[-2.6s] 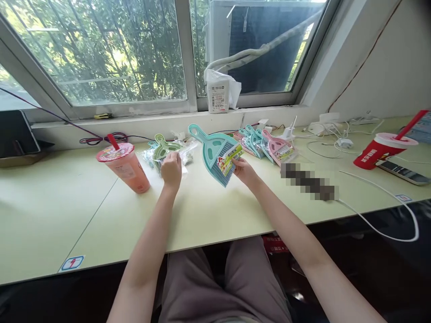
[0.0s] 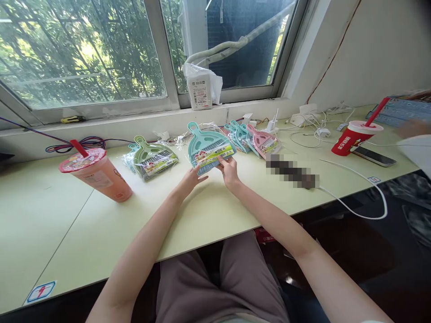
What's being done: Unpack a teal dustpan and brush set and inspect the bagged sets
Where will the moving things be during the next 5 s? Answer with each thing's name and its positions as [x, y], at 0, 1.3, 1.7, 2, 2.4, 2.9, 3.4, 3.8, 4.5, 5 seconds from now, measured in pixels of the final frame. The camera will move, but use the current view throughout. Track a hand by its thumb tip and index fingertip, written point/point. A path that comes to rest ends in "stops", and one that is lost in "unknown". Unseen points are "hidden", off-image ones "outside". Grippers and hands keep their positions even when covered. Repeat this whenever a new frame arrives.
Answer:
teal dustpan and brush set: [209, 149] [206, 154] [205, 154] [203, 155] [187, 156] [194, 160] [200, 160] [201, 162] [201, 154] [200, 159]
clear plastic bag: [208, 150] [206, 156] [205, 155] [204, 159] [190, 158] [195, 161] [200, 162] [201, 164] [201, 156] [200, 160]
left hand: [199, 163]/[205, 160] [208, 169]/[206, 164] [205, 167]/[204, 166] [202, 167]/[200, 165] [181, 167]/[181, 161] [189, 172]/[189, 168] [196, 177]/[195, 170] [198, 176]/[196, 166] [193, 164]/[191, 164] [192, 167]/[183, 162]
right hand: [218, 155]/[220, 152] [214, 159]/[217, 156] [212, 159]/[216, 157] [211, 159]/[211, 158] [217, 161]/[213, 150] [216, 157]/[217, 158] [218, 156]/[221, 156] [218, 161]/[216, 162] [216, 156]/[214, 157] [212, 160]/[212, 158]

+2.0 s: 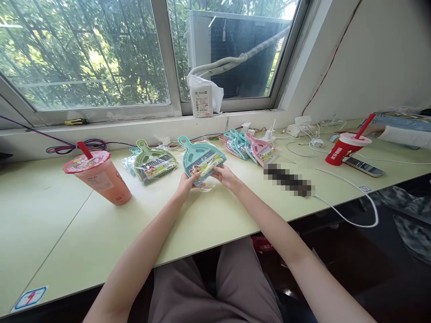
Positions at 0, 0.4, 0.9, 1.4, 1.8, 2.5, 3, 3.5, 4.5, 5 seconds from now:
teal dustpan and brush set: [203, 161] [187, 161] [195, 166] [199, 166] [200, 168] [201, 160] [200, 164] [202, 165] [202, 166] [198, 166]
clear plastic bag: [203, 164] [191, 164] [195, 167] [199, 168] [200, 170] [201, 162] [200, 166] [202, 166] [202, 168] [199, 168]
left hand: [201, 172]/[200, 170] [181, 171]/[181, 166] [188, 177]/[189, 173] [196, 182]/[195, 175] [197, 181]/[195, 172] [193, 169]/[191, 169] [191, 172]/[183, 167] [196, 175]/[191, 171] [197, 176]/[192, 170] [191, 175]/[186, 170]
right hand: [210, 165]/[211, 164] [216, 167]/[213, 157] [215, 163]/[216, 164] [217, 162]/[220, 162] [217, 167]/[215, 168] [215, 162]/[213, 163] [211, 166]/[212, 164] [210, 169]/[214, 165] stops

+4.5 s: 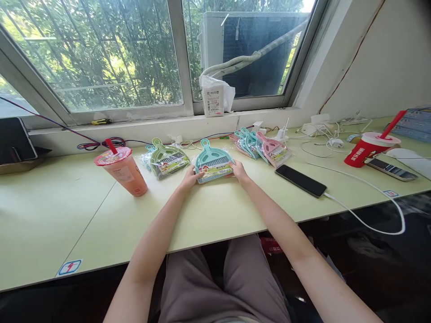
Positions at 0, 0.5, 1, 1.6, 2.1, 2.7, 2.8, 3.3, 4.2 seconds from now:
teal dustpan and brush set: [213, 163] [210, 163] [213, 164] [225, 161] [228, 159] stops
clear plastic bag: [213, 165] [210, 165] [213, 165] [225, 163] [228, 160] [231, 159] [231, 159] [231, 159] hidden
bagged green dustpan and brush set: [168, 159] [168, 159] [168, 159] [168, 159] [169, 158] [195, 161] [199, 166] [205, 171] [217, 152]
left hand: [208, 172]/[204, 167] [202, 171]/[198, 166] [206, 171]/[202, 166] [204, 172]/[199, 161] [183, 170]/[182, 169] [199, 171]/[202, 173] [206, 173]/[209, 175] [214, 176]/[214, 179] [210, 166]/[201, 157]
right hand: [228, 161]/[225, 162] [228, 158]/[227, 160] [227, 167]/[229, 160] [238, 165]/[239, 159] [243, 162]/[246, 156] [214, 169]/[217, 160] [214, 168]/[217, 160] [217, 168]/[220, 166] [229, 160]/[233, 160]

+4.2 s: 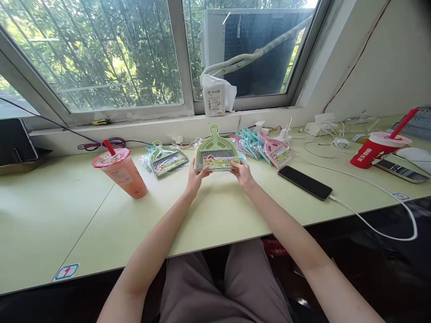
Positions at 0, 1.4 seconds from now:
bagged green dustpan and brush set: [217, 153] [226, 156]

